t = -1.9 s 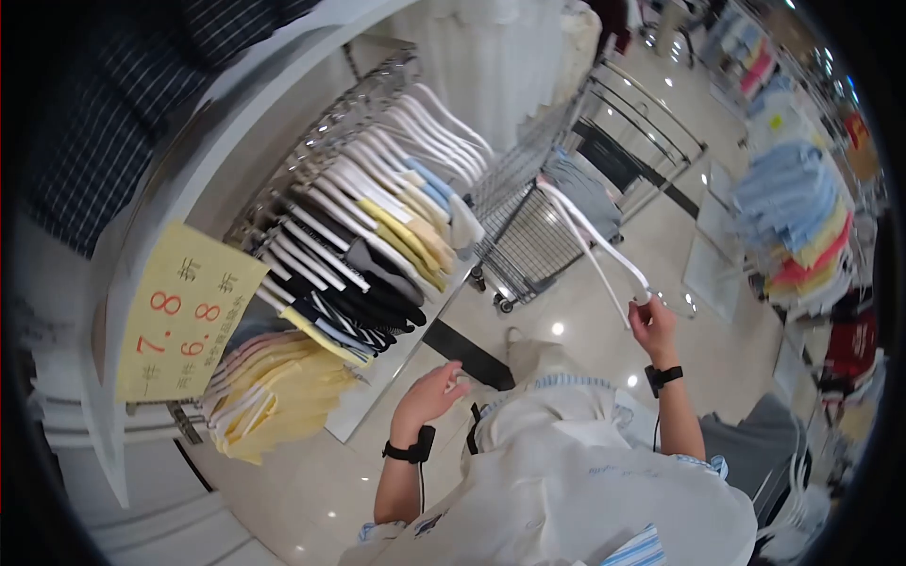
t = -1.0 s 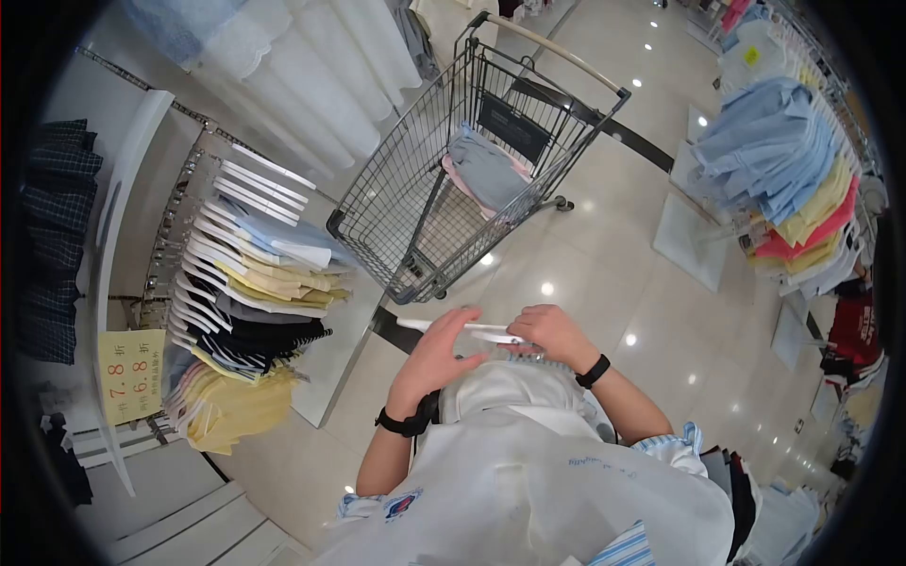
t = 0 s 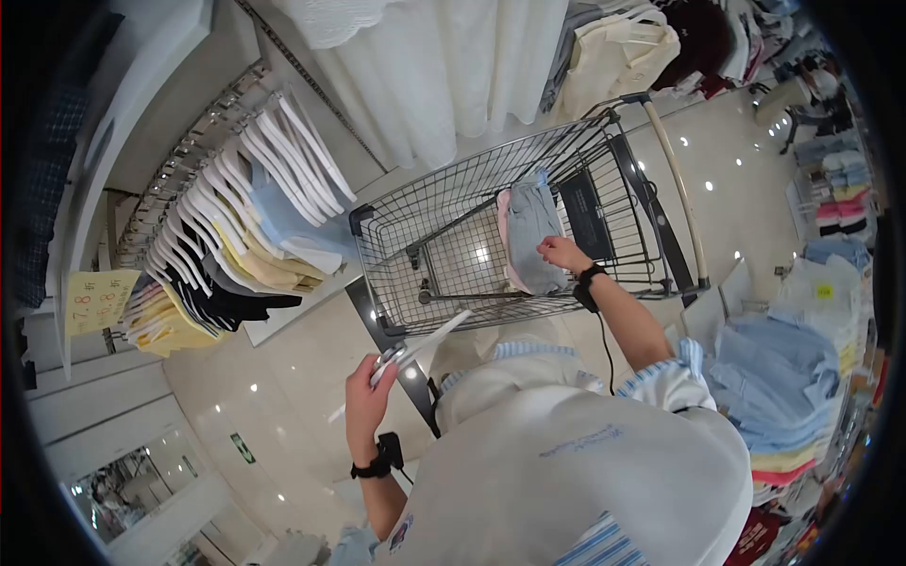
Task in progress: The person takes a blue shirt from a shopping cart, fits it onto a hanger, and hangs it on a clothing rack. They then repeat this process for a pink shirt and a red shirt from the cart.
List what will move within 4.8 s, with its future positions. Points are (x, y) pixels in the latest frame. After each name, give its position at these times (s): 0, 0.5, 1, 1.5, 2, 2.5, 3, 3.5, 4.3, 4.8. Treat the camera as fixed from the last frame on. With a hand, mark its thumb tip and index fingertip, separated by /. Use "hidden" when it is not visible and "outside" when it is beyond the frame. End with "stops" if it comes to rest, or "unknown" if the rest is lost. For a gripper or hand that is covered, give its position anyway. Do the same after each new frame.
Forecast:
white plastic hanger: (401, 361) (448, 395) (465, 393) (426, 357) (429, 355) (432, 354) (461, 417) (516, 446) (524, 394) (580, 306)
gray shirt with light blue collar: (534, 233) (532, 233) (535, 226) (506, 266) (440, 376) (473, 340) (466, 372) (503, 396) (467, 348) (405, 352)
left hand: (393, 365)/(387, 365) (450, 399)/(441, 402) (468, 396)/(460, 399) (446, 371)/(422, 357) (404, 389)/(406, 348) (480, 413)/(448, 367) (406, 437)/(400, 413) (501, 385)/(509, 371) (398, 342)/(404, 326) (400, 359)/(399, 334)
right hand: (537, 246)/(540, 250) (532, 265)/(538, 264) (535, 231)/(535, 232) (570, 283)/(563, 285) (523, 459)/(539, 434) (464, 427)/(464, 382) (486, 404)/(481, 381) (530, 445)/(509, 423) (546, 391)/(529, 374) (649, 333)/(624, 323)

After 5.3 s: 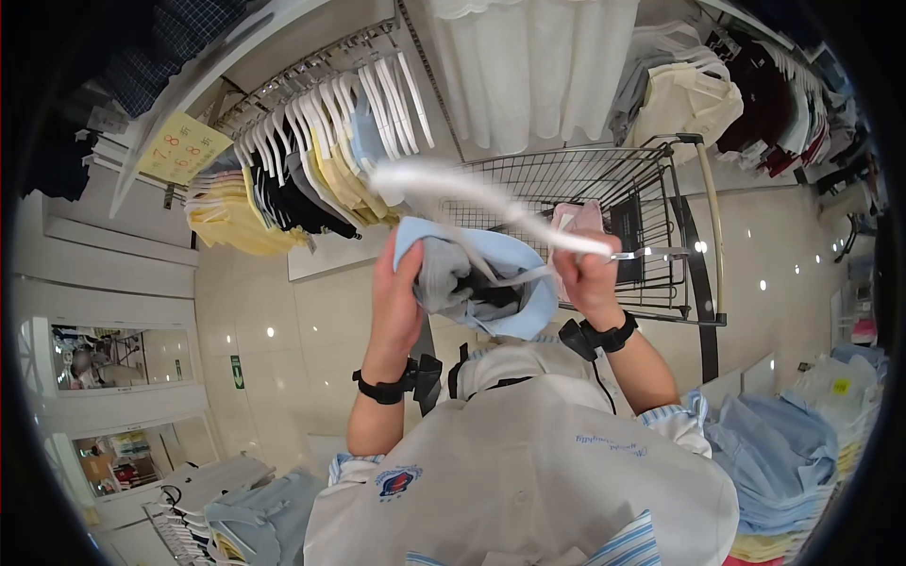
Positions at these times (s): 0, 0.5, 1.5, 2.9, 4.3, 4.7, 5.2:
white plastic hanger: (510, 226) (514, 268) (516, 256) (407, 227) (347, 77) (367, 95) (365, 97)
gray shirt with light blue collar: (474, 283) (473, 273) (505, 284) (428, 276) (357, 122) (377, 128) (373, 139)
left hand: (419, 244)/(424, 221) (383, 243)/(381, 232) (461, 265)/(448, 237) (402, 319)/(410, 289) (249, 266)/(260, 257) (243, 245)/(254, 238) (245, 257)/(255, 250)
right hand: (581, 263)/(554, 258) (538, 283)/(543, 274) (517, 271)/(513, 260) (443, 311)/(432, 271) (339, 107)/(340, 88) (355, 125)/(365, 107) (385, 286)/(387, 273)

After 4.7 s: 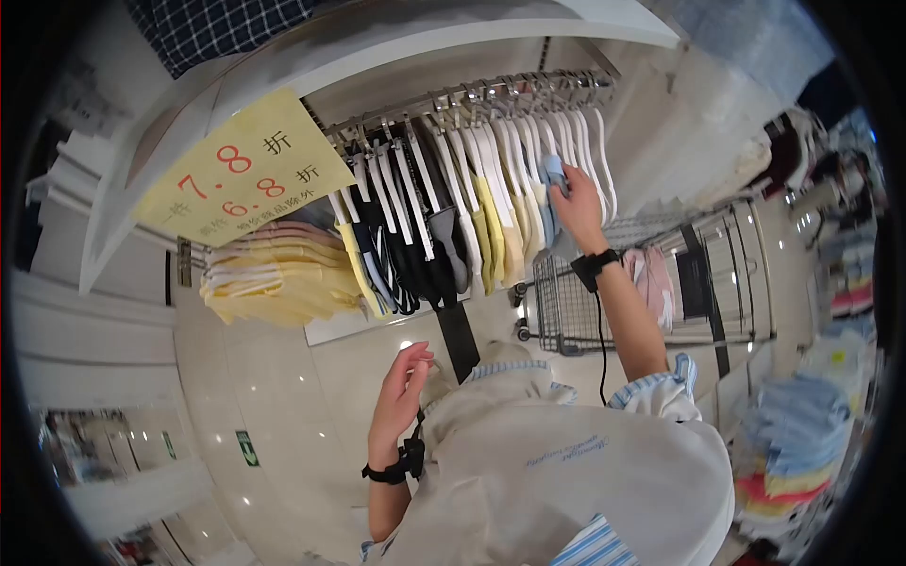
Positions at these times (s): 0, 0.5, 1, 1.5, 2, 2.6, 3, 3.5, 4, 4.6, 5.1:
metal shopping cart: (648, 286) (648, 286) (648, 286) (648, 286) (648, 286) (648, 286) (648, 286) (651, 288) (654, 286) (668, 291) (679, 294)
left hand: (424, 364)/(428, 347) (392, 372)/(401, 356) (478, 402)/(487, 386) (575, 359)/(569, 342) (558, 232)/(538, 216) (500, 246)/(491, 244) (505, 271)/(502, 264) (542, 318)/(537, 308) (562, 343)/(553, 332) (579, 379)/(567, 369) (608, 340)/(604, 333)
right hand: (555, 189)/(563, 167) (572, 370)/(575, 357) (561, 471)/(560, 462) (604, 461)/(605, 454) (618, 420)/(622, 416) (556, 276)/(542, 243) (559, 278)/(555, 250) (613, 346)/(615, 333) (632, 358)/(633, 354) (654, 371)/(654, 367) (666, 379)/(664, 371)

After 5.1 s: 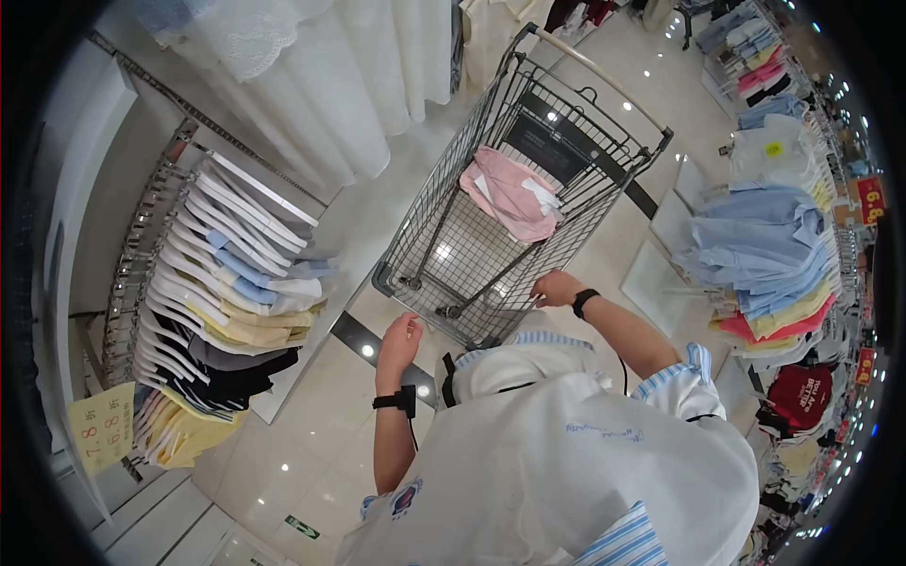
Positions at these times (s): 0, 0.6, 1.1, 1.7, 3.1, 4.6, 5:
pink shirt with white trim: (511, 194) (506, 191) (501, 199) (506, 192) (535, 343) (438, 482) (370, 455)
left hand: (420, 325)/(416, 316) (439, 375)/(431, 372) (511, 402)/(499, 402) (509, 377)/(499, 376) (512, 468)/(499, 468) outside/(415, 563) (352, 535)/(349, 534)
right hand: (539, 306)/(535, 297) (524, 203)/(521, 197) (527, 196)/(525, 189) (521, 176)/(523, 171) (614, 491)/(612, 467) (428, 518)/(421, 513) (358, 470)/(355, 462)

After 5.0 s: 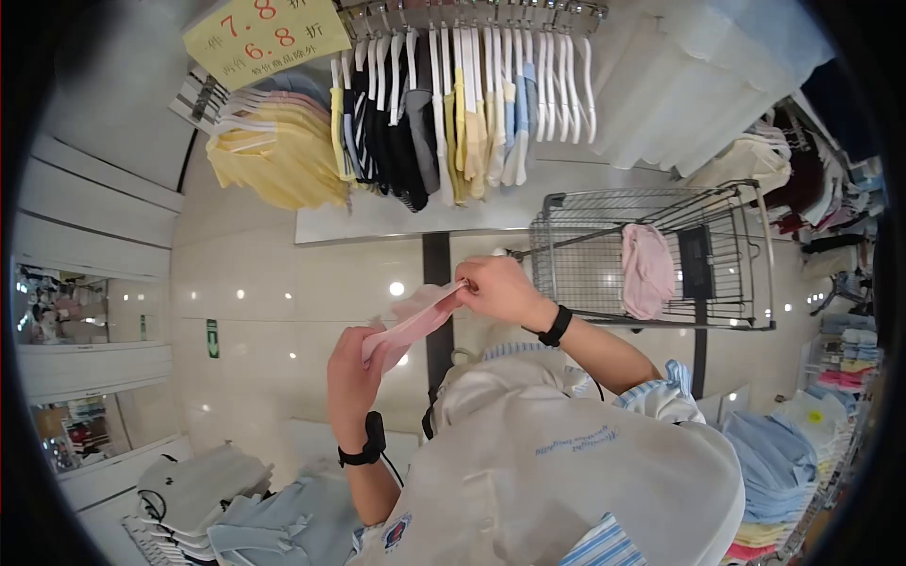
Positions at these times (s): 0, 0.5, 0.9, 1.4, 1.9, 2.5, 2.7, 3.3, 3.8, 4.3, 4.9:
pink shirt with white trim: (415, 318) (422, 231) (411, 189) (406, 173) (406, 190) (376, 198) (368, 203) (326, 284) (310, 292) (312, 287) (300, 325)
white plastic hanger: (589, 91) (589, 91) (589, 91) (589, 91) (566, 72) (651, 130) (588, 126) (389, 213) (376, 264) (407, 268) (387, 296)
left hand: (375, 339)/(371, 337) (388, 233)/(386, 232) (381, 194)/(378, 193) (380, 177)/(377, 179) (369, 192)/(367, 191) (352, 191)/(352, 194) (349, 200)/(351, 201) (291, 253)/(298, 252) (237, 265)/(243, 266) (256, 268)/(259, 267) (303, 283)/(308, 277)
right hand: (464, 291)/(466, 284) (540, 87)/(546, 82) (534, 55)/(542, 58) (534, 32)/(543, 32) (535, 30)/(544, 39) (692, 150)/(687, 150) (633, 159)/(625, 163) (446, 252)/(444, 247) (423, 260)/(430, 258) (408, 268)/(410, 265) (358, 303)/(351, 295)

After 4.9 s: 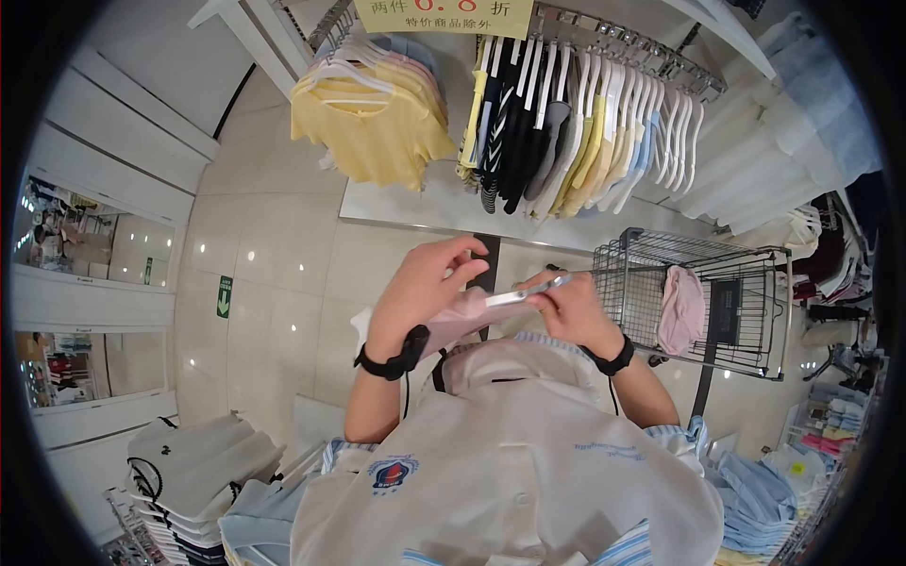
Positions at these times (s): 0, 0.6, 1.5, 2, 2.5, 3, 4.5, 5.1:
pink shirt with white trim: (456, 314) (477, 296) (575, 290) (530, 327) (538, 337) (518, 290) (598, 290) (659, 239)
white plastic hanger: (510, 296) (531, 284) (636, 242) (562, 298) (547, 310) (580, 299) (645, 279) (687, 209)
left hand: (480, 270)/(480, 263) (464, 301)/(470, 281) (567, 380)/(583, 344) (453, 242)/(460, 221) (496, 279)/(507, 270) (463, 235)/(456, 209) (616, 336)/(622, 306) (567, 258)/(568, 254)
right hand: (528, 301)/(525, 292) (543, 287)/(543, 268) (640, 211)/(637, 210) (639, 299)/(579, 275) (585, 318)/(553, 312) (580, 311)/(574, 323) (628, 295)/(633, 303) (667, 209)/(671, 217)

